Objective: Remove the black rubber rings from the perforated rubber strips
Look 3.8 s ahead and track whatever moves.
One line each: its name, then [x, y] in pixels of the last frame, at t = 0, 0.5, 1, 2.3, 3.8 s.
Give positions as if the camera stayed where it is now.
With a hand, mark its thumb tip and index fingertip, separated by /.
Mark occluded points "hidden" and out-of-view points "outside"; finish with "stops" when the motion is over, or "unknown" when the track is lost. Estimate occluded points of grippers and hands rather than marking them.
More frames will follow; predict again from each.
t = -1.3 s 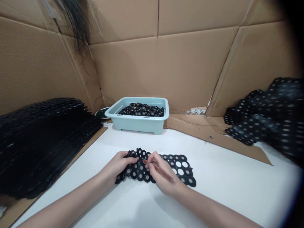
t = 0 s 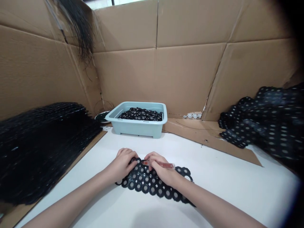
black perforated strip: [145, 180] [143, 181] [143, 182] [141, 174] [141, 176]
slim red craft knife: [158, 164] [153, 172] [161, 163] [158, 172] [161, 163]
left hand: [136, 161]/[139, 161] [137, 162]/[137, 168] [136, 170]/[135, 165] [136, 160]/[138, 160] [139, 165]/[139, 166]
right hand: [152, 161]/[150, 170] [148, 166]/[146, 171] [154, 162]/[155, 173] [150, 165]/[150, 171] [154, 163]/[157, 172]

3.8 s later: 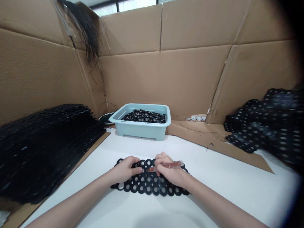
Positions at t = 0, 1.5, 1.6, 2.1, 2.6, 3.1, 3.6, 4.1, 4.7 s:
black perforated strip: [144, 179] [142, 165] [144, 164] [162, 162] [163, 165] [160, 170] [159, 172] [159, 171] [162, 174]
slim red craft knife: [165, 166] [157, 178] [157, 178] [177, 171] [183, 182] [185, 184] [184, 183] [179, 188] [190, 171]
left hand: [142, 167]/[142, 168] [140, 172]/[140, 162] [142, 171]/[141, 163] [160, 169]/[159, 162] [159, 170]/[158, 168] [157, 179]/[153, 174] [157, 180]/[155, 175] [158, 178]/[155, 177] [154, 171]/[158, 153]
right hand: [158, 166]/[162, 175] [151, 170]/[154, 175] [150, 169]/[154, 173] [170, 168]/[177, 173] [174, 176]/[176, 181] [172, 179]/[174, 188] [175, 179]/[175, 192] [171, 178]/[172, 184] [179, 160]/[172, 163]

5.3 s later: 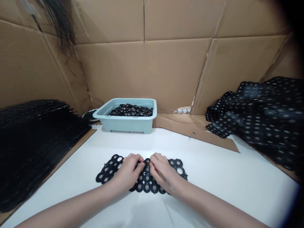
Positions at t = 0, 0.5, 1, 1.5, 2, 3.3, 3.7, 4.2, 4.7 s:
black perforated strip: [142, 177] [144, 176] [139, 179] [139, 171] [138, 178] [139, 170] [137, 168] [139, 167] [134, 176]
slim red craft knife: [159, 175] [168, 166] [167, 172] [166, 174] [168, 169] [164, 177] [167, 172] [159, 179] [173, 162]
left hand: [143, 161]/[144, 165] [143, 166]/[143, 163] [142, 167]/[142, 168] [146, 171]/[145, 165] [143, 168]/[142, 165] [139, 168]/[141, 168] [141, 176]/[141, 166] [141, 171]/[139, 164] [141, 174]/[142, 162]
right hand: [153, 165]/[153, 170] [158, 162]/[162, 171] [156, 167]/[159, 175] [155, 165]/[157, 171] [157, 168]/[162, 176] [153, 174]/[151, 183] [156, 166]/[158, 178] [152, 168]/[153, 172] [159, 154]/[155, 158]

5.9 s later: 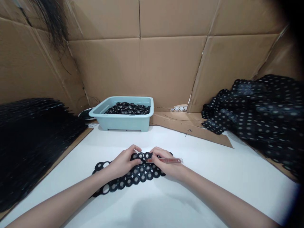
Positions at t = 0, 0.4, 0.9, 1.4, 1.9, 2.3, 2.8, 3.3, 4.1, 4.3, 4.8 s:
black perforated strip: [133, 172] [132, 173] [132, 175] [133, 173] [131, 169] [130, 170] [129, 170] [128, 172] [126, 172] stops
slim red craft knife: [164, 160] [162, 168] [164, 163] [162, 175] [161, 170] [162, 169] [163, 168] [163, 176] [166, 161] stops
left hand: [140, 160]/[141, 155] [141, 161]/[139, 164] [141, 166]/[141, 163] [140, 166]/[138, 158] [138, 161]/[139, 154] [139, 164]/[139, 163] [138, 169]/[140, 158] [138, 167]/[138, 156] [137, 161]/[141, 153] [140, 155]/[141, 156] [142, 157]/[142, 158]
right hand: [153, 155]/[152, 163] [152, 161]/[153, 166] [152, 160]/[155, 169] [150, 166]/[153, 171] [150, 160]/[151, 166] [150, 164]/[151, 173] [151, 163]/[151, 173] [149, 167]/[151, 172] [154, 154]/[151, 159] stops

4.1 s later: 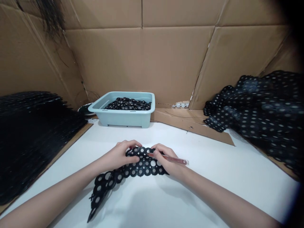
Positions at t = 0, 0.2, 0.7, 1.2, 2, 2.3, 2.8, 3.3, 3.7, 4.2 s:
black perforated strip: [126, 168] [126, 169] [126, 171] [127, 176] [126, 177] [125, 178] [124, 180] [125, 180] [125, 181] [121, 182]
slim red craft knife: [167, 158] [167, 160] [168, 159] [162, 166] [162, 169] [166, 159] [166, 165] [163, 167] [165, 163] [166, 163]
left hand: [138, 157]/[141, 150] [140, 152]/[142, 153] [142, 153]/[143, 154] [142, 157]/[144, 157] [140, 159]/[139, 152] [139, 159]/[142, 152] [143, 164]/[142, 155] [141, 165]/[140, 153] [141, 162]/[143, 154] [141, 169]/[144, 152]
right hand: [154, 150]/[152, 156] [155, 151]/[152, 157] [156, 149]/[152, 155] [152, 154]/[154, 160] [151, 157]/[151, 161] [154, 155]/[157, 165] [153, 159]/[156, 168] [151, 160]/[154, 166] [152, 162]/[150, 172] [154, 160]/[150, 169]

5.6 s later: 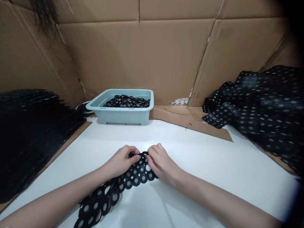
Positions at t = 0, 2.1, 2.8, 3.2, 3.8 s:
slim red craft knife: [158, 168] [168, 155] [168, 156] [164, 168] [167, 162]
left hand: [141, 155]/[141, 158] [143, 166]/[144, 154] [143, 168]/[145, 164] [144, 166]/[144, 165] [142, 167]/[143, 163]
right hand: [149, 156]/[148, 161] [153, 153]/[152, 159] [153, 153]/[155, 162] [152, 156]/[155, 161] [152, 160]/[155, 167]

